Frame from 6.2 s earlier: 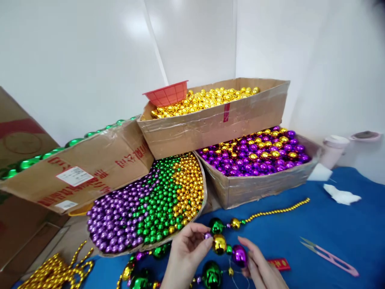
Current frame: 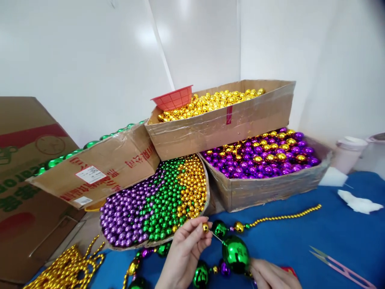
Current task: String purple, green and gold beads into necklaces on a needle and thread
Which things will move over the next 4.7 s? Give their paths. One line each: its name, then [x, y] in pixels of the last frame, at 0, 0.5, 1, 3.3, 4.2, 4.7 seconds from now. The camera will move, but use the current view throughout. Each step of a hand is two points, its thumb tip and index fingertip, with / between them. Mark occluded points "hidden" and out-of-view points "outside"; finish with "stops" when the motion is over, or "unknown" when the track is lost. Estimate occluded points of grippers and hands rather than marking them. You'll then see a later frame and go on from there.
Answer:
long beading needle: hidden [239, 238] hidden [274, 210] [267, 220] [262, 225]
large gold bead: hidden [250, 265] [242, 244] stops
extra-large green bead: hidden [247, 244] [256, 247] [255, 253] stops
small gold bead: [206, 227] [229, 233] hidden [271, 256] stops
large purple bead: hidden hidden hidden [243, 155] [238, 197] [245, 206]
left hand: [205, 225]/[208, 219] [235, 235]/[230, 229] [252, 231]/[257, 233] [245, 157]/[246, 152] [233, 190]/[240, 188] [247, 204]/[245, 197]

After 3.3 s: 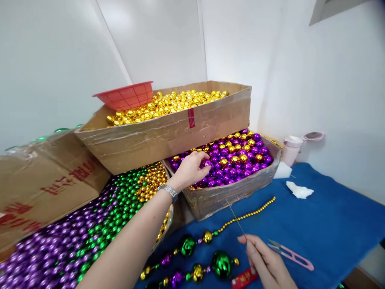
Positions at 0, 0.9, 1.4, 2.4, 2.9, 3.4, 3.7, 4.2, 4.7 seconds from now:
purple, green and gold bead necklace: [189, 261] [189, 261] [189, 261] [189, 261] [189, 261] [189, 261] [189, 261] [189, 261] [200, 260]
long beading needle: [237, 221] [231, 237] [227, 248] hidden hidden [202, 253] [210, 246] [266, 215] [302, 196]
large purple bead: [206, 165] [199, 217] [205, 229] hidden hidden [221, 254] [231, 243] [241, 252] [233, 257]
small green bead: hidden hidden hidden hidden [164, 225] [185, 234] [214, 238] hidden hidden
left hand: [208, 166]/[210, 161] [194, 210]/[202, 205] [206, 228]/[206, 217] [134, 223]/[137, 222] [158, 223]/[164, 217] [181, 233]/[184, 227] [217, 239]/[214, 231] [242, 237]/[249, 241] [247, 236]/[248, 252]

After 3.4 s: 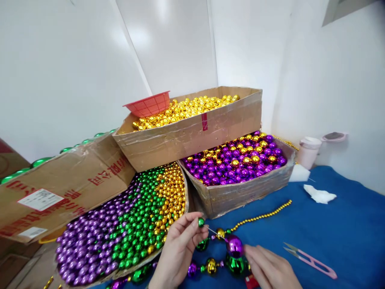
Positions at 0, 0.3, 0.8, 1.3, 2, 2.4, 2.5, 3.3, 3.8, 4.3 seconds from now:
purple, green and gold bead necklace: [202, 258] [202, 258] [202, 258] [222, 243] [255, 241] [243, 256] [242, 271] outside outside hidden
long beading needle: [218, 234] [224, 226] [277, 207] [317, 193] [339, 231] outside stops
extra-large green bead: [235, 263] [235, 263] [235, 263] [236, 261] [239, 257] [229, 262] [224, 264] hidden hidden outside
large purple bead: [235, 246] [244, 237] [254, 247] [247, 250] [251, 247] [225, 243] [226, 246] [232, 284] outside outside
small green bead: [201, 222] [227, 228] hidden hidden hidden hidden hidden hidden hidden hidden
left hand: [198, 220]/[200, 216] [230, 228]/[228, 223] [255, 232]/[263, 237] [261, 232]/[262, 248] [246, 217]/[250, 228] [229, 214]/[234, 222] [237, 220]/[239, 232] [243, 256]/[230, 276] [238, 266]/[243, 272] [224, 253]/[230, 253]
right hand: [251, 262]/[242, 259] [255, 245]/[247, 235] [262, 237]/[255, 228] [313, 198]/[310, 205] [285, 198]/[285, 195] [277, 222]/[258, 210] [264, 232]/[244, 220] [233, 223]/[238, 224] [183, 244]/[181, 235] [236, 262]/[235, 267]

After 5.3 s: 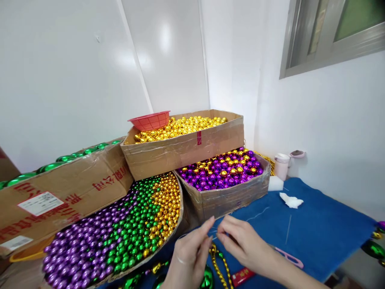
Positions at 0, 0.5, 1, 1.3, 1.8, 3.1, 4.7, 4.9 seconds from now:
purple, green and gold bead necklace: [209, 271] [208, 272] [207, 272] [206, 273] [195, 270] [167, 273] outside outside
large gold bead: hidden hidden hidden hidden hidden outside outside [187, 287]
extra-large green bead: [206, 279] [205, 284] [205, 275] [206, 279] [193, 271] [165, 273] [136, 262] [181, 261]
large purple bead: hidden hidden hidden [202, 264] [188, 256] [167, 244] [141, 215] [175, 231]
small green bead: hidden hidden hidden hidden hidden [172, 225] [148, 194] [175, 215]
left hand: [209, 241]/[214, 219] [208, 236]/[207, 215] [206, 244]/[213, 222] [205, 243]/[214, 229] [177, 238]/[181, 255] [145, 214]/[151, 244] [128, 150]/[133, 176] [161, 192]/[162, 213]
right hand: [217, 240]/[219, 249] [218, 247]/[218, 255] [212, 240]/[205, 253] [213, 250]/[214, 261] [231, 243]/[231, 256] [224, 182]/[230, 200] unknown

